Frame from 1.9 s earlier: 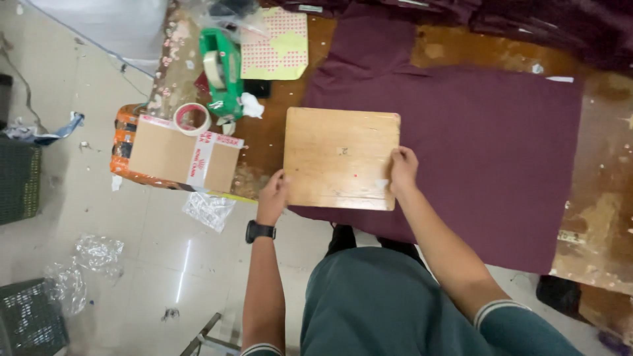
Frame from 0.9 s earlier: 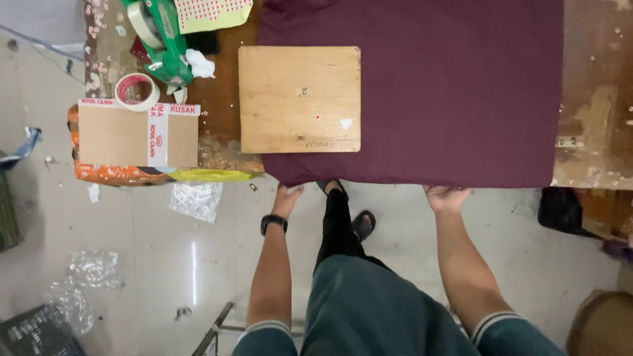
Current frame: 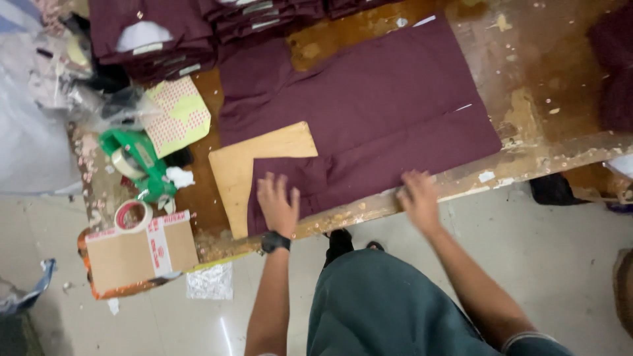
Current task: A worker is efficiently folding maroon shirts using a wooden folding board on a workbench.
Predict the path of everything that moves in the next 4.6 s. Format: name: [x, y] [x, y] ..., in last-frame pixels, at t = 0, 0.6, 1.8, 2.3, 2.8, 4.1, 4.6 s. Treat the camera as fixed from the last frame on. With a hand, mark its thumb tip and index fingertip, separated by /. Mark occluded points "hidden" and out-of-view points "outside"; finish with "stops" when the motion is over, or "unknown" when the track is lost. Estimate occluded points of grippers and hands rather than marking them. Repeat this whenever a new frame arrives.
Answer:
maroon shirt: [361, 133] [351, 133] [351, 133] [362, 158] [363, 161] [343, 166] [323, 165]
left hand: [297, 192]/[287, 178] [322, 186]/[319, 169] [241, 104]/[226, 106] [261, 190]/[248, 186] [325, 164]/[321, 153] [492, 170]/[492, 140] [391, 184]/[385, 187]
right hand: [404, 191]/[407, 174] [450, 122]/[459, 113] [417, 42]/[413, 32] [487, 132]/[488, 120] [437, 170]/[438, 161] [463, 98]/[464, 91] [417, 136]/[400, 132]

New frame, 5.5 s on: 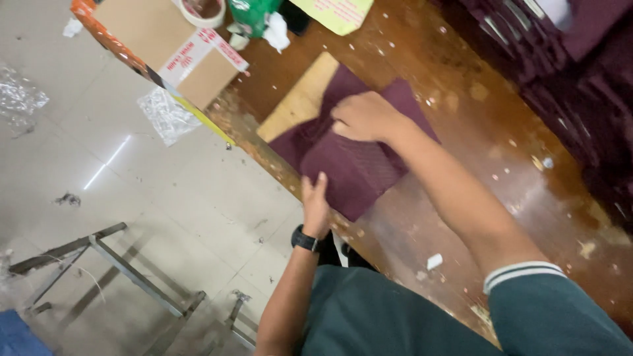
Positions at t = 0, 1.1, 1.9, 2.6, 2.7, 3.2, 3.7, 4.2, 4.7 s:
wooden folding board: [300, 99] [394, 231] [393, 240] [428, 226] [438, 235] [520, 244] stops
maroon shirt: [354, 146] [372, 183] [384, 217] [413, 218] [414, 215] [388, 183] [383, 152] [604, 14] outside
left hand: [325, 170]/[309, 176] [330, 237]/[340, 232] [339, 234]/[330, 229] [375, 246]/[367, 242] [375, 246]/[366, 243] [327, 210]/[322, 207] [327, 163]/[309, 154] [471, 26]/outside outside
right hand: [337, 130]/[343, 127] [439, 185]/[427, 178] [415, 186]/[421, 176] [441, 259]/[437, 259] [462, 279]/[459, 277] [472, 247]/[477, 239] [399, 159]/[405, 158] [543, 107]/[554, 104] [604, 18]/outside

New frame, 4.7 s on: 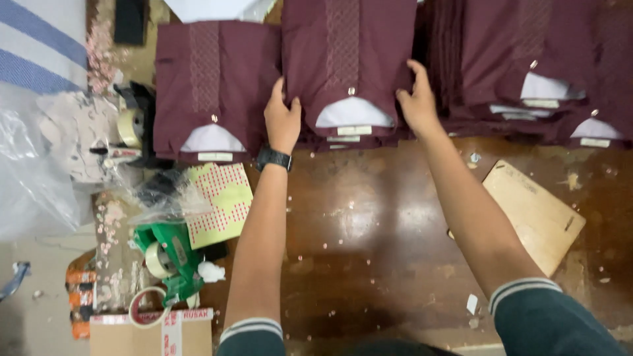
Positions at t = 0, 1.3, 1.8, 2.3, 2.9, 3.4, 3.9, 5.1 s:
maroon shirt: [346, 61] hidden hidden hidden hidden hidden [364, 93] [364, 93]
maroon shirt: hidden outside outside outside outside outside outside [384, 222]
left hand: [293, 98]/[282, 76] outside outside outside outside outside outside [326, 306]/[313, 291]
right hand: [402, 91]/[408, 60] outside outside outside outside outside outside [493, 292]/[507, 273]

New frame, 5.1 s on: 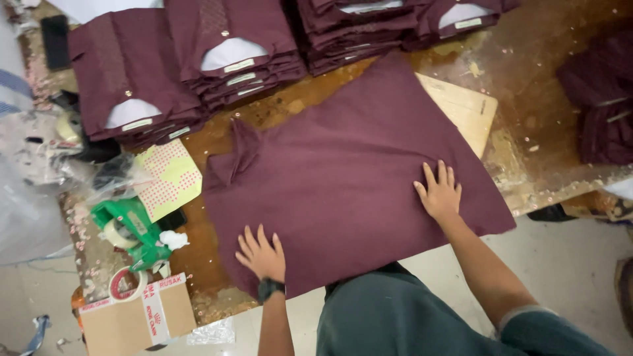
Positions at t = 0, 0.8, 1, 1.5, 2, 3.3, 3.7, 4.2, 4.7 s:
wooden folding board: [463, 114] [463, 114] [471, 105] [522, 94] [383, 122] [264, 195] stops
maroon shirt: [351, 183] [342, 191] [342, 191] [342, 191] [342, 191] [356, 152] [350, 143] [364, 165] [371, 175]
left hand: [273, 236]/[259, 227] [306, 179]/[292, 166] [369, 167]/[363, 149] [371, 164]/[369, 149] [271, 269]/[260, 257] [305, 319]/[292, 311] [262, 251]/[241, 249] [273, 190]/[263, 182] [243, 127]/[241, 114]
right hand: [415, 183]/[425, 165] [475, 127]/[484, 118] [488, 115]/[493, 117] [546, 103]/[552, 100] [390, 149]/[389, 143] [474, 242]/[463, 236] [501, 168]/[503, 166] [433, 141]/[442, 128] [402, 73]/[394, 61]

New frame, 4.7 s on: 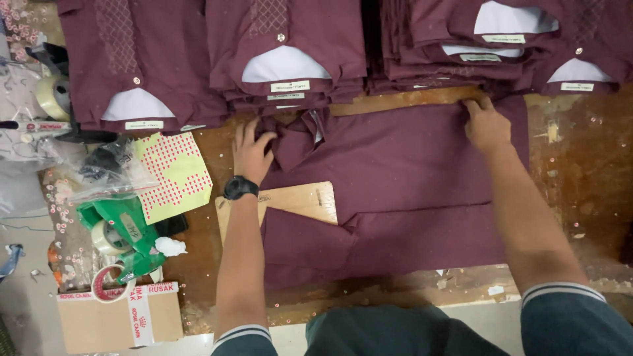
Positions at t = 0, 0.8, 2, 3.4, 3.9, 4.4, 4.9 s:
wooden folding board: [282, 206] [282, 206] [282, 206] [282, 206] [251, 223] [375, 270] [367, 261]
maroon shirt: [386, 188] [380, 209] [337, 194] [320, 207] [312, 209] [316, 232] [306, 226]
left hand: [271, 148]/[272, 133] [309, 253]/[298, 238] [524, 289]/[528, 259] [312, 292]/[306, 288] [270, 287]/[269, 286] [332, 331]/[327, 328] [339, 311]/[326, 310]
right hand: [473, 123]/[467, 104] [500, 233]/[512, 219] [514, 192]/[520, 179] [281, 266]/[283, 256] [279, 212]/[274, 192] [361, 231]/[349, 239] [382, 236]/[374, 221]

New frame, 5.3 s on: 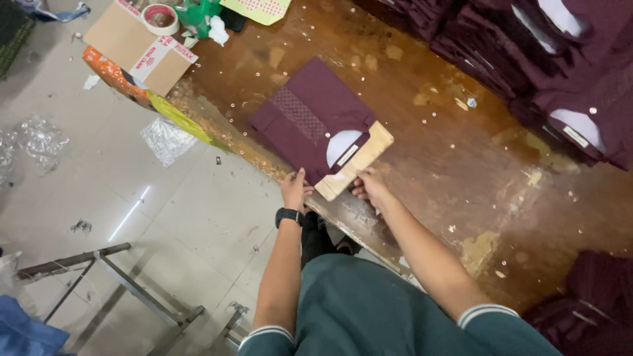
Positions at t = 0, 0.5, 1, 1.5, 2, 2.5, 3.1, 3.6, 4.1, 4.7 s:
wooden folding board: [354, 162] [436, 165] [446, 147] [446, 147] [446, 147] [446, 147] [446, 147] [446, 147] [446, 147] hidden
maroon shirt: [313, 121] [305, 117] [295, 105] [393, 112] outside outside outside outside hidden hidden
left hand: [301, 170]/[297, 174] [281, 156]/[275, 159] [262, 119]/[258, 111] [364, 72]/[382, 59] outside outside outside [348, 199]/[363, 195] [295, 330]/[302, 348] outside
right hand: [359, 174]/[359, 175] [450, 213]/[457, 213] [322, 105]/[338, 103] [416, 104]/[418, 110] outside outside [622, 20]/[631, 24] [350, 226]/[351, 223] outside outside

